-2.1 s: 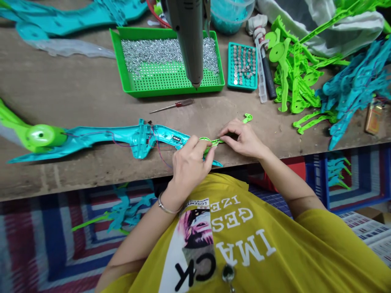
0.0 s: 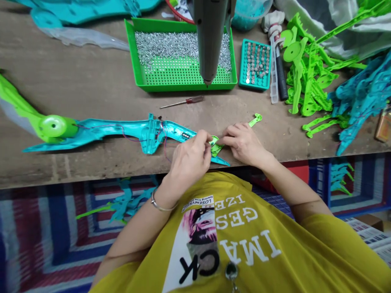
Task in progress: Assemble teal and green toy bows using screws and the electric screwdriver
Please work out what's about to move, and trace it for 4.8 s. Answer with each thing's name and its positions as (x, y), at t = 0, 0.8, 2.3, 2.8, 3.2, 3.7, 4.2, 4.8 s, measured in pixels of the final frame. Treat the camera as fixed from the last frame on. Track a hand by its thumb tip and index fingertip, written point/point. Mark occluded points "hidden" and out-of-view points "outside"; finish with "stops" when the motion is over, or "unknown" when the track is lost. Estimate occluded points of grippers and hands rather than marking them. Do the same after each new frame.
left hand: (208, 145)/(211, 141) (202, 140)/(206, 130) (188, 137)/(189, 140) (188, 134)/(191, 134) (190, 134)/(192, 132) (192, 135)/(190, 135) (189, 136)/(192, 136) (194, 147)/(208, 136)
right hand: (226, 141)/(219, 145) (222, 149)/(212, 150) (210, 146)/(198, 142) (212, 146)/(199, 142) (212, 146)/(196, 141) (213, 146)/(198, 142) (213, 146)/(199, 142) (209, 148)/(198, 145)

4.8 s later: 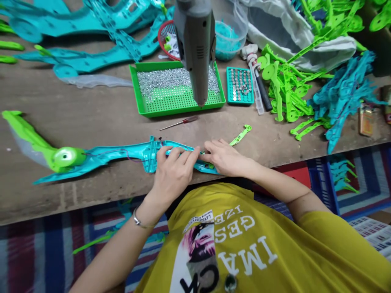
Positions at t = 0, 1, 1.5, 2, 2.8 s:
green bow limb base half: (234, 142) (227, 148) (227, 148) (228, 147) (231, 145)
translucent plastic blade insert: (257, 92) (264, 118) (266, 123) (244, 150) (232, 152)
left hand: (192, 161)/(204, 150) (171, 156)/(173, 136) (194, 168)/(195, 153) (218, 177)/(206, 152) (220, 169)/(222, 152)
right hand: (206, 160)/(196, 159) (262, 133)/(268, 123) (268, 134)/(273, 122) (241, 153)/(242, 148) (225, 154)/(231, 153)

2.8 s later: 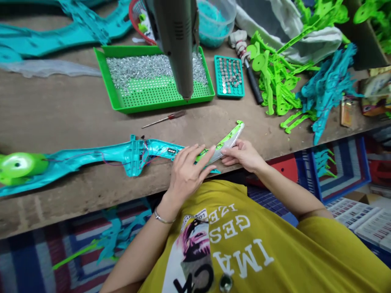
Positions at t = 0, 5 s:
right hand: (217, 151)/(223, 149) (314, 17)/(306, 11)

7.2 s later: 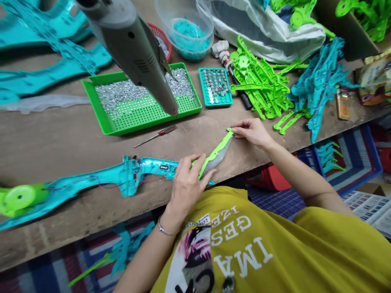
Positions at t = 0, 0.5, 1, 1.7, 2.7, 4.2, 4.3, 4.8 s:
green bow limb base half: hidden (218, 147) (216, 151) (214, 154) (213, 155) hidden hidden hidden
green bow limb cover half: (213, 155) (209, 146) (203, 144) (229, 170) (231, 184) (216, 151) stops
left hand: (213, 169)/(206, 156) (201, 160)/(198, 151) (194, 161)/(192, 152) (212, 185)/(219, 179) (212, 202)/(219, 197) (210, 168)/(209, 155) (209, 168)/(208, 154) (214, 169)/(210, 146)

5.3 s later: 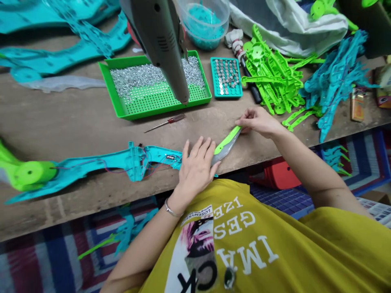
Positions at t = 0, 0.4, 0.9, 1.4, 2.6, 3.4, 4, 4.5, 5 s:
translucent plastic blade insert: (227, 150) (224, 148) (224, 147) (227, 134) (213, 140) stops
green bow limb cover half: (224, 142) (222, 140) (220, 141) (218, 136) (209, 137) stops
grey electric screwdriver: (162, 45) (162, 45) (162, 45) (162, 45) (179, 8) (134, 9) (166, 82) (190, 136) (154, 10)
left hand: (218, 161)/(216, 141) (217, 162)/(211, 136) (195, 160)/(196, 155) (190, 158)/(194, 152) (191, 161)/(189, 148) (191, 161)/(188, 148) (194, 161)/(192, 147) stops
right hand: (232, 124)/(242, 120) (223, 130)/(229, 131) (220, 134)/(224, 128) (202, 142)/(207, 145) (150, 38)/(158, 39) (122, 42)/(135, 46) unknown

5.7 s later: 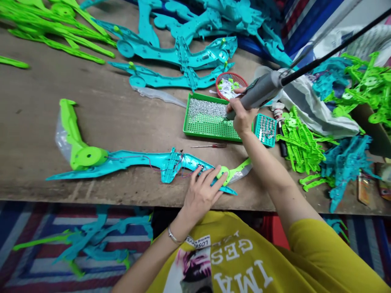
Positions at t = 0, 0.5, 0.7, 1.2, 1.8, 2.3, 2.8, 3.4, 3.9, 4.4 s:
translucent plastic blade insert: (242, 173) (242, 173) (242, 173) (242, 173) (242, 173) (242, 173) (242, 173) (242, 173) (245, 173) (237, 180)
grey electric screwdriver: (258, 93) (299, 151) (295, 151) (281, 154) (268, 103) (280, 101) (316, 138) (295, 135) (282, 119) (269, 112)
left hand: (221, 187)/(227, 174) (221, 186)/(227, 174) (222, 186)/(227, 174) (221, 186)/(226, 174) (221, 186)/(226, 174) (221, 185)/(227, 174) (221, 185)/(227, 174) (220, 185)/(228, 173) (221, 198)/(229, 189) (176, 182)/(173, 172)
right hand: (230, 94)/(230, 102) (260, 154)/(266, 147) (259, 152)/(264, 147) (248, 159)/(252, 153) (240, 104)/(240, 111) (250, 100)/(248, 104) (283, 135)/(288, 132) (265, 140)/(270, 138) (253, 133)/(262, 122) (234, 161)/(247, 144)

